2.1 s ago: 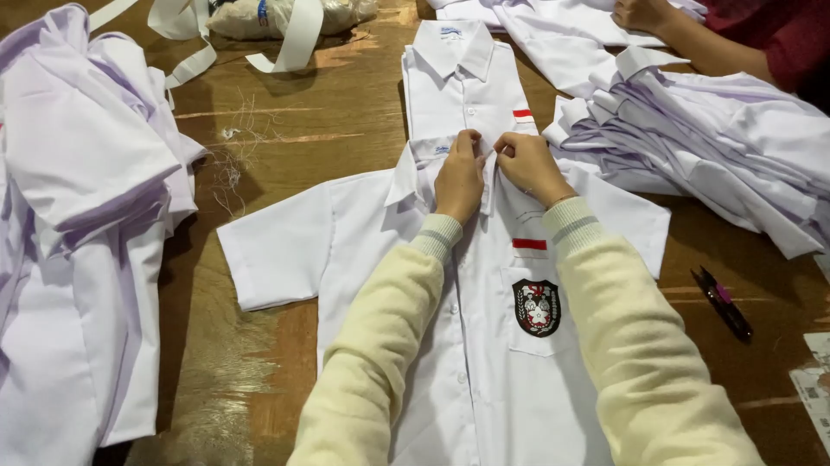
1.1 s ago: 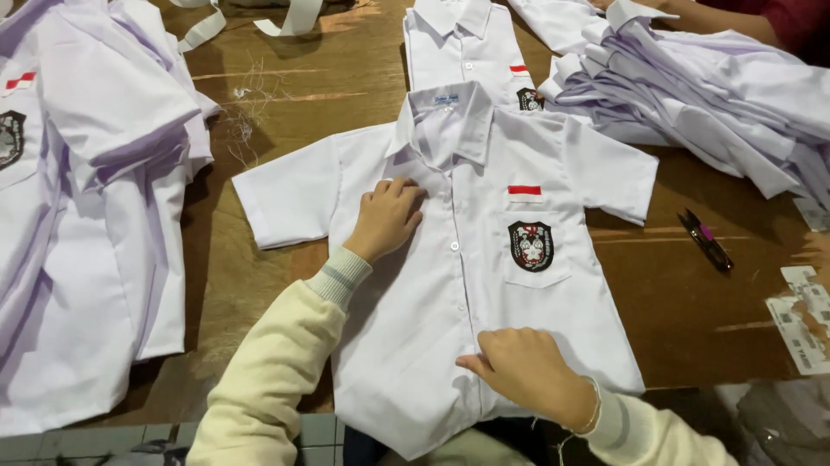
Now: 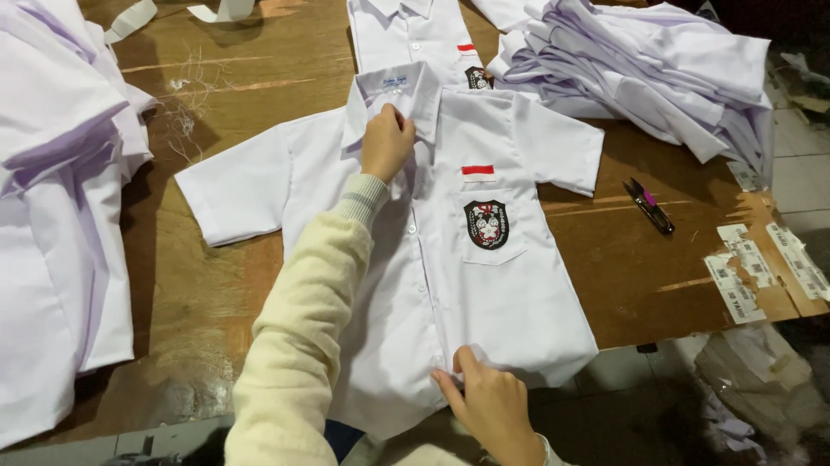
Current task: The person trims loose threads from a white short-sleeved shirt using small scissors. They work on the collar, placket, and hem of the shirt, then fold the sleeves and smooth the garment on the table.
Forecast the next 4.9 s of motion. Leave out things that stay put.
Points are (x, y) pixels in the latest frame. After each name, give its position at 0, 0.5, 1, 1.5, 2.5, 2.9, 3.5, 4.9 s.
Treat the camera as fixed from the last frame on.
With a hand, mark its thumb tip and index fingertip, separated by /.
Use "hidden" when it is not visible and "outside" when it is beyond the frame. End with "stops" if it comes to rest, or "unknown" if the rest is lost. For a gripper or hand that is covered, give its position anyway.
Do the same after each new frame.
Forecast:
black and purple thread snips: (650, 206) (650, 206) (650, 206) (650, 206) (657, 199) (475, 152) (426, 155) (503, 140)
left hand: (406, 120)/(401, 126) (408, 116)/(405, 127) (402, 104)/(403, 100) (430, 119)/(438, 121) (321, 123)/(340, 123) (335, 121)/(350, 118) (372, 135)/(378, 127) (366, 160)/(373, 135)
right hand: (434, 374)/(465, 377) (447, 367)/(466, 370) (461, 361)/(478, 381) (527, 347)/(533, 358) (647, 207)/(669, 199) (472, 168)/(470, 150) (414, 160)/(422, 151) (485, 134)/(499, 133)

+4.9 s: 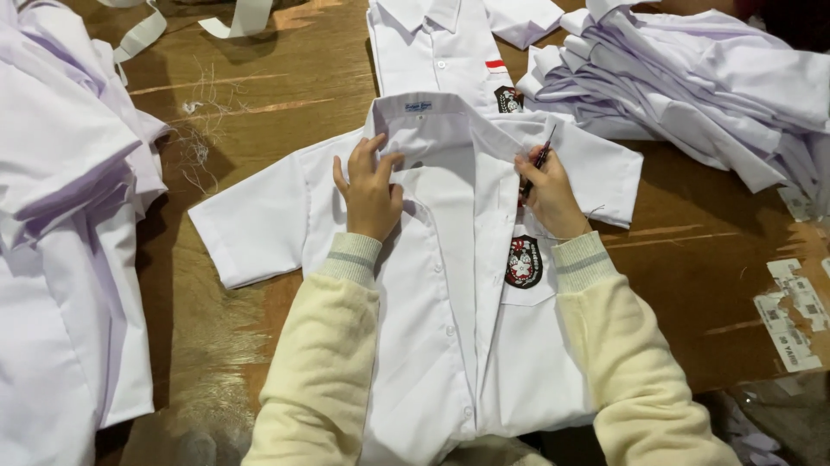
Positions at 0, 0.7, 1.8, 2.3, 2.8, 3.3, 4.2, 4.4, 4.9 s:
black and purple thread snips: (537, 162) (490, 176) (479, 182) (480, 182) (485, 175) (474, 214) (481, 218) (478, 213) (490, 199)
left hand: (391, 185)/(399, 161) (452, 177)/(448, 156) (443, 195)/(439, 191) (447, 234)/(441, 225) (440, 210)/(438, 209) (435, 196)/(436, 195) (450, 220)/(449, 218) (442, 204)/(440, 202) (247, 130)/(246, 132)
right hand: (517, 156)/(532, 154) (456, 186)/(480, 171) (447, 205)/(469, 179) (452, 200)/(473, 180) (477, 181)/(484, 178) (467, 223)/(469, 210) (477, 227)/(477, 222) (481, 211)/(475, 217) (488, 185)/(483, 205)

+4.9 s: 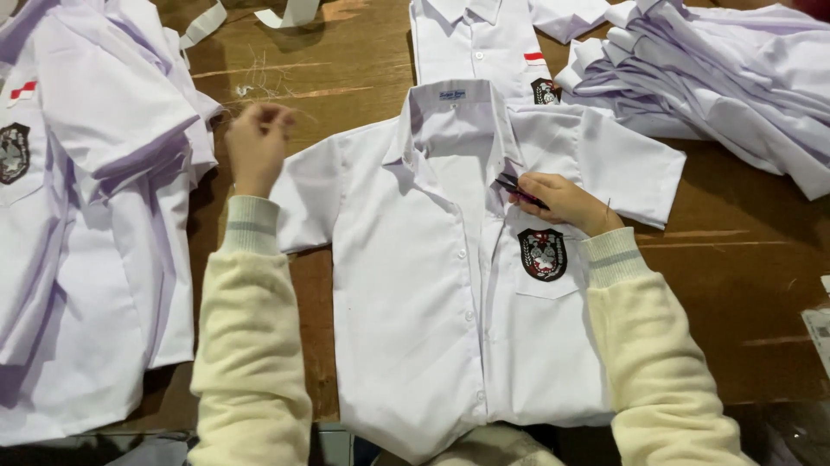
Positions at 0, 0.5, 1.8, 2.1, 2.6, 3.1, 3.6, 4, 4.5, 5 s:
black and purple thread snips: (519, 189) (533, 179) (527, 169) (521, 171) (523, 175) (510, 188) (499, 192) (503, 190) (535, 171) (531, 170)
left hand: (292, 113)/(291, 115) (241, 99)/(230, 75) (505, 296)/(483, 298) (431, 194)/(423, 194) (418, 159)/(408, 131) (418, 165)/(408, 129) (456, 185)/(448, 181) (479, 260)/(473, 251) (470, 274)/(475, 258) (468, 268)/(472, 256)
right hand: (519, 176)/(512, 196) (534, 167)/(523, 193) (512, 182)/(521, 168) (500, 182)/(518, 168) (503, 181)/(520, 171) (496, 195)/(512, 182) (489, 195)/(503, 184) (491, 195)/(503, 182) (509, 169)/(526, 165) (506, 170)/(526, 166)

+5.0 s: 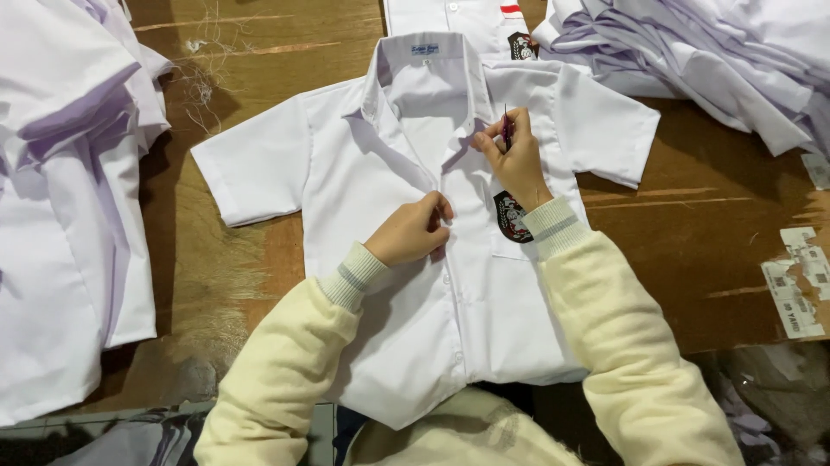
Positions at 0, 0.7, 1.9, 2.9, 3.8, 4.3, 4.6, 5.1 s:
black and purple thread snips: (506, 129) (421, 160) (682, 189) (680, 216) stops
left hand: (443, 235)/(448, 223) (306, 171)/(289, 153) (394, 136)/(368, 99) (365, 121)/(336, 91) (351, 131)/(332, 90) (351, 130)/(333, 88) stops
right hand: (481, 133)/(500, 129) (406, 172)/(425, 152) (663, 197)/(694, 185) (620, 173)/(639, 152) (403, 264)/(383, 226) (413, 353)/(414, 323) (418, 385)/(421, 344) (451, 407)/(410, 379)

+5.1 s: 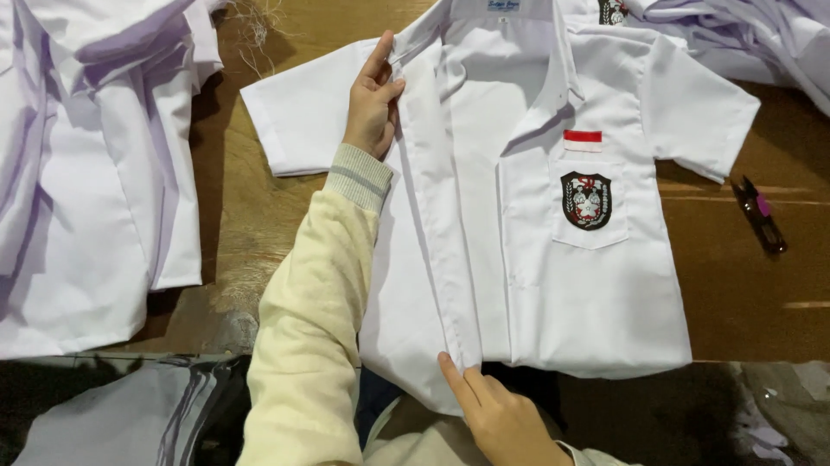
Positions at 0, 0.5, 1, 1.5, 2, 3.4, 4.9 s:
white short-sleeved shirt with pocket badge: (490, 194) (492, 189) (496, 191) (491, 202) (502, 203) (507, 202) (514, 206)
black and purple thread snips: (760, 215) (760, 215) (760, 215) (760, 215) (760, 215) (760, 215) (682, 159)
left hand: (405, 83)/(389, 36) (407, 80)/(384, 31) (390, 48)/(394, 28) (535, 91)/(528, 61) (545, 101)/(576, 89) (567, 74)/(586, 51) (526, 345)/(517, 341)
right hand: (485, 390)/(446, 357) (439, 412)/(426, 384) (495, 372)/(519, 353) (499, 371)/(524, 374) (527, 380)/(533, 369) (581, 405)/(576, 396) (675, 172)/(673, 167)

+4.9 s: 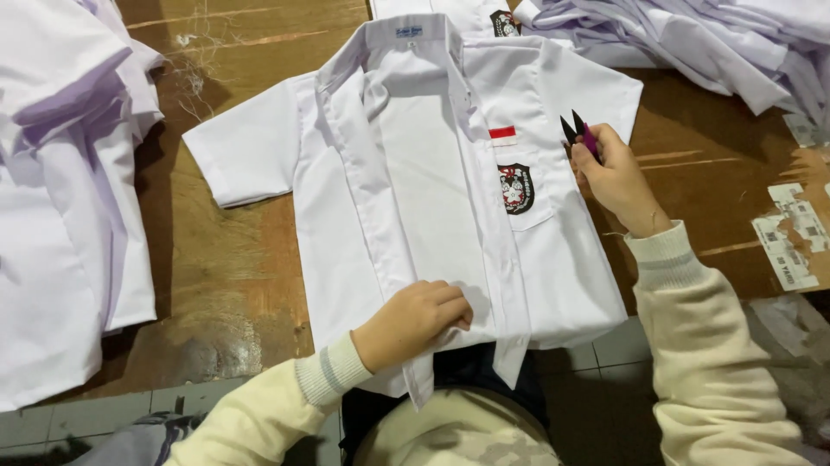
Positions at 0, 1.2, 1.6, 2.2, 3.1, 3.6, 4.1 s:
white short-sleeved shirt with pocket badge: (438, 197) (437, 180) (415, 128) (417, 117) stops
black and purple thread snips: (582, 137) outside outside (473, 160) (485, 159) stops
left hand: (471, 321)/(463, 320) (283, 35)/(283, 27) (298, 34)/outside (432, 213)/(431, 206) (454, 276)/(447, 271) (426, 272)/(413, 264) (432, 230)/(427, 224)
right hand: (576, 148)/(575, 145) outside outside (461, 184)/(472, 170) (465, 183)/(482, 169) stops

